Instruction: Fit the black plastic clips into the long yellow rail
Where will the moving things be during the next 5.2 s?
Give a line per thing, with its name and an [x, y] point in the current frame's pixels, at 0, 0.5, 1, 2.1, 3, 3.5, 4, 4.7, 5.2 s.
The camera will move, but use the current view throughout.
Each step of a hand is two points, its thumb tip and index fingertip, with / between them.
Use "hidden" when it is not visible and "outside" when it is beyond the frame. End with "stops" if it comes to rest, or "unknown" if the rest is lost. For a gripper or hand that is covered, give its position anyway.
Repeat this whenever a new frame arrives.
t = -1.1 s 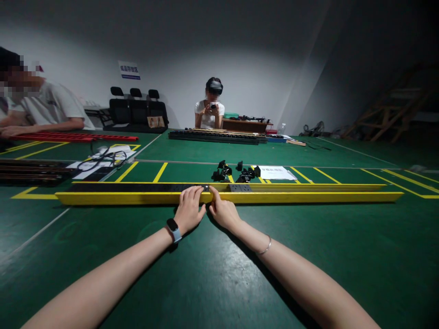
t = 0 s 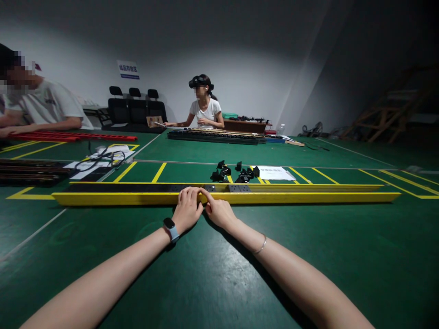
long yellow rail: [228, 196] [228, 196] [228, 196] [228, 196] [232, 195] [255, 195] stops
black plastic socket clip: [211, 188] [214, 188] [216, 188] [225, 188] [227, 189] [250, 187] stops
right hand: [209, 205]/[206, 188] [209, 203]/[209, 191] [210, 203]/[211, 191] [216, 202]/[218, 191] [212, 198]/[208, 192] [237, 198]/[234, 190] [217, 203]/[209, 188] [220, 203]/[211, 189] [220, 201]/[214, 189]

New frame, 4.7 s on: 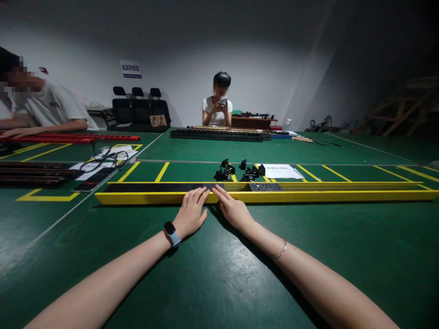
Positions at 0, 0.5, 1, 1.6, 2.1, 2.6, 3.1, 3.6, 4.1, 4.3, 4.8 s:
black plastic socket clip: [219, 187] [223, 188] [227, 187] [234, 187] [239, 188] [245, 187] stops
right hand: [223, 204]/[214, 189] [224, 203]/[217, 190] [223, 202]/[218, 190] [228, 199]/[224, 189] [232, 200]/[230, 189] [237, 198]/[235, 190] [230, 202]/[227, 188] [223, 208]/[214, 188] [224, 203]/[215, 188] [224, 203]/[216, 188] [220, 204]/[213, 188]

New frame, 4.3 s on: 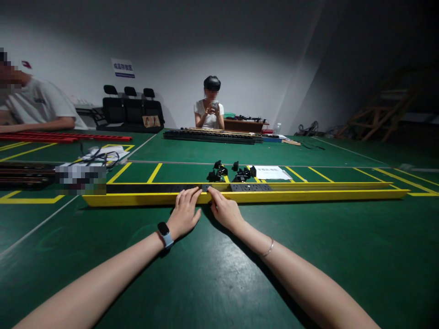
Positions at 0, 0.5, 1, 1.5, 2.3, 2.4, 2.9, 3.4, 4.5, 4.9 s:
black plastic socket clip: [206, 187] [207, 188] [213, 188] [213, 188] [217, 187] [218, 188] [218, 188] [223, 188] stops
left hand: [200, 208]/[204, 191] [198, 207]/[202, 191] [194, 204]/[195, 188] [194, 205]/[195, 189] [194, 205]/[195, 189] [194, 205]/[196, 189] [195, 204]/[196, 189] [195, 204]/[197, 188] stops

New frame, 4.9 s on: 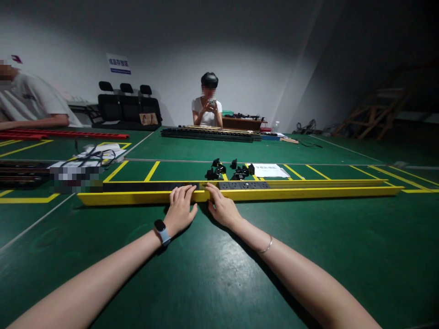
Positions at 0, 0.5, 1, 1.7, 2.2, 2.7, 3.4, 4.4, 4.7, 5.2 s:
long yellow rail: [249, 192] [249, 192] [249, 192] [249, 192] [249, 192] [249, 192] [249, 192] [249, 192] [250, 193] [261, 192]
black plastic socket clip: [193, 186] [198, 186] [200, 186] [203, 186] [203, 186] [212, 186] stops
right hand: [212, 203]/[206, 188] [210, 205]/[203, 189] [210, 205]/[202, 189] [213, 203]/[205, 187] [212, 200]/[205, 188] [216, 199]/[210, 187] [213, 200]/[206, 188] [216, 200]/[203, 189] [219, 201]/[204, 189] [231, 198]/[220, 189]

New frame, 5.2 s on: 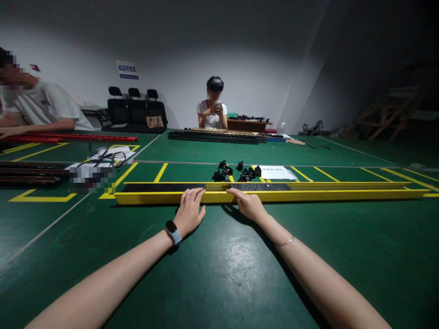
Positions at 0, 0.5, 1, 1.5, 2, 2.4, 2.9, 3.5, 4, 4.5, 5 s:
long yellow rail: [270, 194] [277, 194] [276, 193] [276, 193] [277, 193] [286, 191] stops
black plastic socket clip: hidden [211, 185] [211, 185] [211, 185] [211, 185] [211, 185] [211, 185] [222, 183] [231, 183] [236, 183] [239, 183]
right hand: [240, 199]/[228, 190] [244, 196]/[235, 190] [224, 194]/[228, 180] [224, 194]/[228, 181] [226, 194]/[230, 181] [235, 190]/[238, 179] [226, 199]/[224, 183] [222, 200]/[216, 188] [227, 198]/[221, 187] stops

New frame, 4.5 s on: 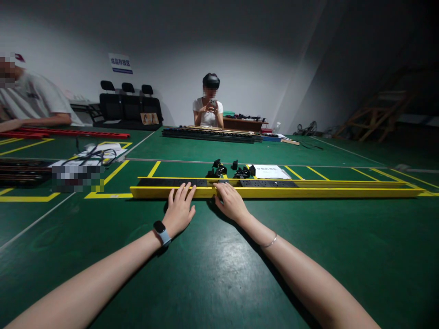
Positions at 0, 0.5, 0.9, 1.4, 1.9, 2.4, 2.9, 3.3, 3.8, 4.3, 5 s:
black plastic socket clip: [226, 183] [230, 182] [234, 183] stops
black plastic socket clip: [202, 183] [202, 183] [202, 183] [202, 183] [202, 183] [203, 182] [209, 182] [209, 183] [221, 183] [223, 183] [225, 183]
right hand: [218, 196]/[213, 184] [219, 197]/[214, 184] [219, 195]/[217, 182] [218, 195]/[219, 182] [209, 203]/[201, 188] [210, 201]/[203, 187] [213, 199]/[207, 184] [212, 200]/[206, 185] [214, 199]/[208, 186] [214, 200]/[206, 185] [216, 195]/[210, 186]

